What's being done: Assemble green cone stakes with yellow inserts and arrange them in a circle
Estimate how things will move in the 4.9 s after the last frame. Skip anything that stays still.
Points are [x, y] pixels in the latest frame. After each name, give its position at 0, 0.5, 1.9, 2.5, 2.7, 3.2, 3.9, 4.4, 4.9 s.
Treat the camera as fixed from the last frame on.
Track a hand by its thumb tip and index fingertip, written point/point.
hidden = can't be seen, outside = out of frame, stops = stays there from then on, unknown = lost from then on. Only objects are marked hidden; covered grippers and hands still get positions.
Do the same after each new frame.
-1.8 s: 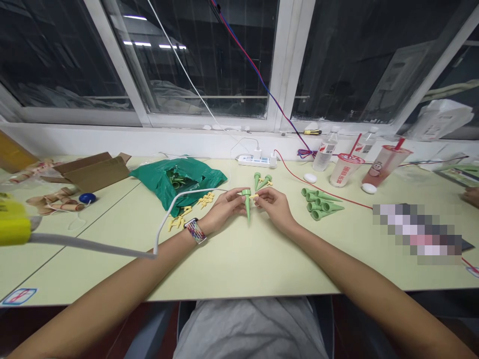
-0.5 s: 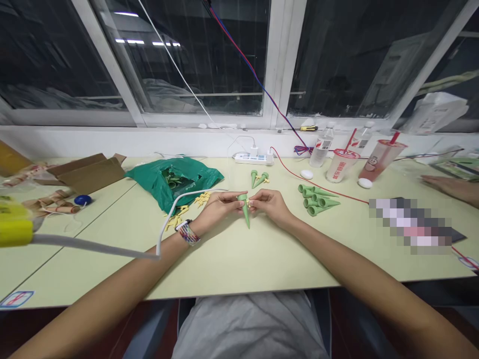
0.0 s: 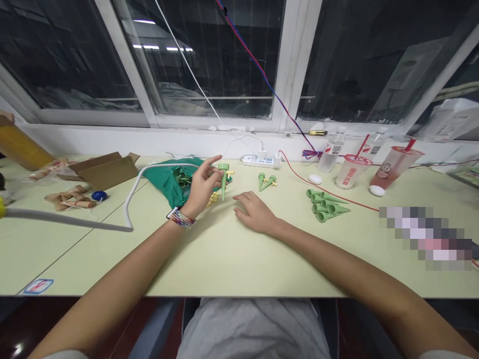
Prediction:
green cone stake: [224, 178] [222, 178] [246, 206] [245, 207] [245, 208] [248, 210] [248, 211] stops
left hand: [226, 173]/[223, 157] [224, 172]/[224, 160] [252, 205]/[244, 198] [254, 208]/[243, 198] [255, 207]/[243, 197] [257, 209]/[248, 201] [257, 207]/[249, 201] [259, 209]/[250, 202] [258, 211]/[251, 204]
right hand: [238, 207]/[236, 199] [219, 205]/[216, 204] [256, 204]/[258, 203] [260, 203]/[261, 202] [260, 204]/[260, 203] [255, 206]/[256, 206] [261, 197]/[263, 211] [261, 202]/[262, 207] [259, 210]/[264, 216]

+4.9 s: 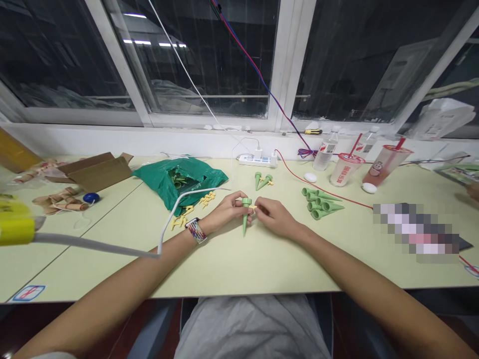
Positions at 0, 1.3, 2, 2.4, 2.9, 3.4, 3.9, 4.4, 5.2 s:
green cone stake: [245, 213] [249, 211] [249, 213] [248, 209] [254, 201] [253, 199] [253, 202] stops
left hand: [256, 211]/[249, 203] [258, 208]/[252, 202] [259, 210]/[253, 205] [259, 207]/[250, 198] [256, 207]/[252, 193] [257, 205]/[254, 204] [258, 210]/[253, 206] [259, 209]/[253, 205] [258, 213]/[250, 210]
right hand: [256, 210]/[261, 215] [257, 204]/[259, 215] [257, 207]/[260, 215] [256, 200]/[256, 215] [258, 195]/[265, 209] [256, 200]/[254, 192] [253, 203]/[253, 198] [252, 204]/[256, 200] [253, 203]/[259, 201]

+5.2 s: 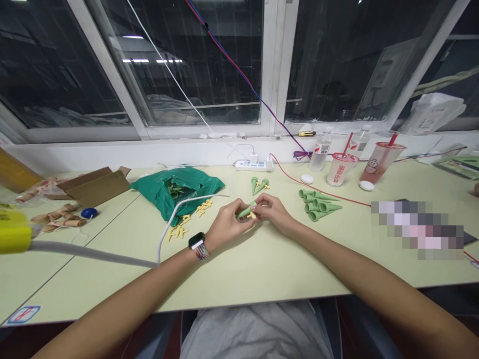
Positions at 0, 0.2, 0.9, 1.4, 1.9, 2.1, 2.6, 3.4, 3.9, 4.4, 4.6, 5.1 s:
green cone stake: [248, 209] [247, 210] [265, 197] [268, 191] stops
green cone stake: [305, 195] [305, 195] [305, 195] [305, 195] [305, 195] [305, 195] hidden hidden [278, 187] [251, 205] [249, 206] [220, 182]
yellow plastic insert: [251, 214] [250, 214] [269, 200] [271, 194] stops
left hand: [256, 218]/[247, 216] [255, 218]/[248, 214] [245, 215]/[248, 208] [244, 215]/[248, 209] [244, 215]/[248, 210] [244, 215]/[248, 210] [245, 215]/[248, 210] [244, 215]/[248, 210] [250, 213]/[253, 207] [253, 212]/[251, 200] [253, 213]/[253, 199] [226, 184]/[221, 169]
right hand: [249, 209]/[256, 206] [249, 208]/[250, 203] [273, 194]/[270, 192] [275, 191]/[274, 184] [277, 190]/[274, 186] [277, 190]/[275, 185] [299, 190]/[296, 185] [304, 194]/[296, 189] [278, 186]/[276, 178] [256, 202]/[255, 195] [255, 203]/[254, 196] [221, 234]/[216, 231]

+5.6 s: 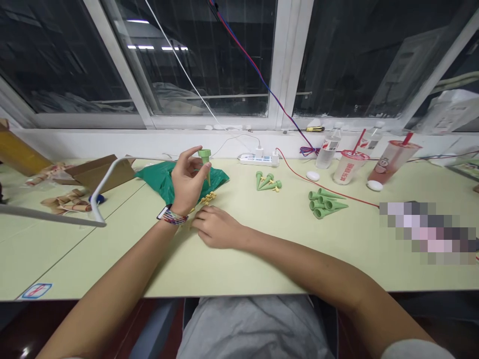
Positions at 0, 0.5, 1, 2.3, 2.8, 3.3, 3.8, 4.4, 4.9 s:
green cone stake: [206, 165] [218, 171] [238, 196] [246, 200] [249, 202] [249, 200] [249, 201] [249, 205] [248, 207]
yellow plastic insert: hidden [200, 228] [256, 195] [254, 195] [257, 197] [255, 196] stops
left hand: [212, 164]/[203, 148] [223, 173]/[215, 156] [243, 191]/[243, 182] [251, 202]/[245, 193] [254, 204]/[246, 197] [253, 205]/[246, 197] [254, 205]/[246, 198] [252, 207]/[242, 204] [253, 209]/[241, 204]
right hand: [198, 230]/[193, 229] [201, 227]/[202, 230] [255, 199]/[255, 199] [253, 195]/[256, 199] [258, 189]/[260, 204] [256, 193]/[261, 206] [255, 193]/[260, 205] [255, 198]/[262, 208] [256, 199]/[261, 209]

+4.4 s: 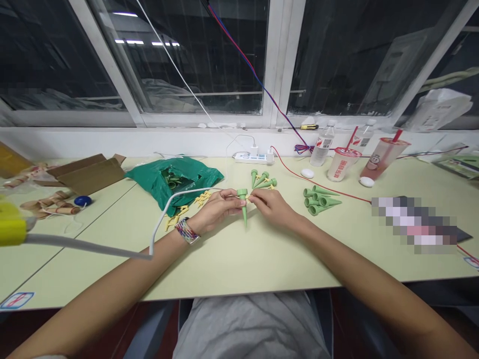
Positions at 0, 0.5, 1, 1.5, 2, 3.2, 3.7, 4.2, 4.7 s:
green cone stake: [244, 204] [243, 206] [234, 188] [203, 166] [211, 174] [240, 203] stops
yellow plastic insert: [248, 197] [249, 199] [240, 181] [208, 162] [216, 169] hidden hidden hidden hidden
left hand: [248, 206]/[237, 203] [249, 208]/[236, 204] [239, 188]/[233, 183] [207, 163]/[204, 165] [215, 171]/[209, 167] [248, 203]/[241, 195] stops
right hand: [251, 197]/[258, 207] [251, 198]/[257, 208] [250, 193]/[248, 204] [206, 210]/[199, 205] [210, 210]/[207, 211] [250, 203]/[253, 201] [254, 201]/[250, 202] [256, 201]/[248, 206] [253, 195]/[255, 210]

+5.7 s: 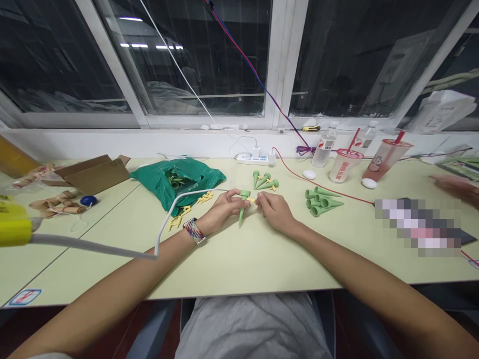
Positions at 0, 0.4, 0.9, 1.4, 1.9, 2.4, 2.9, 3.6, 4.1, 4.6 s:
right hand: [258, 196]/[258, 207] [255, 199]/[260, 208] [255, 200]/[258, 208] stops

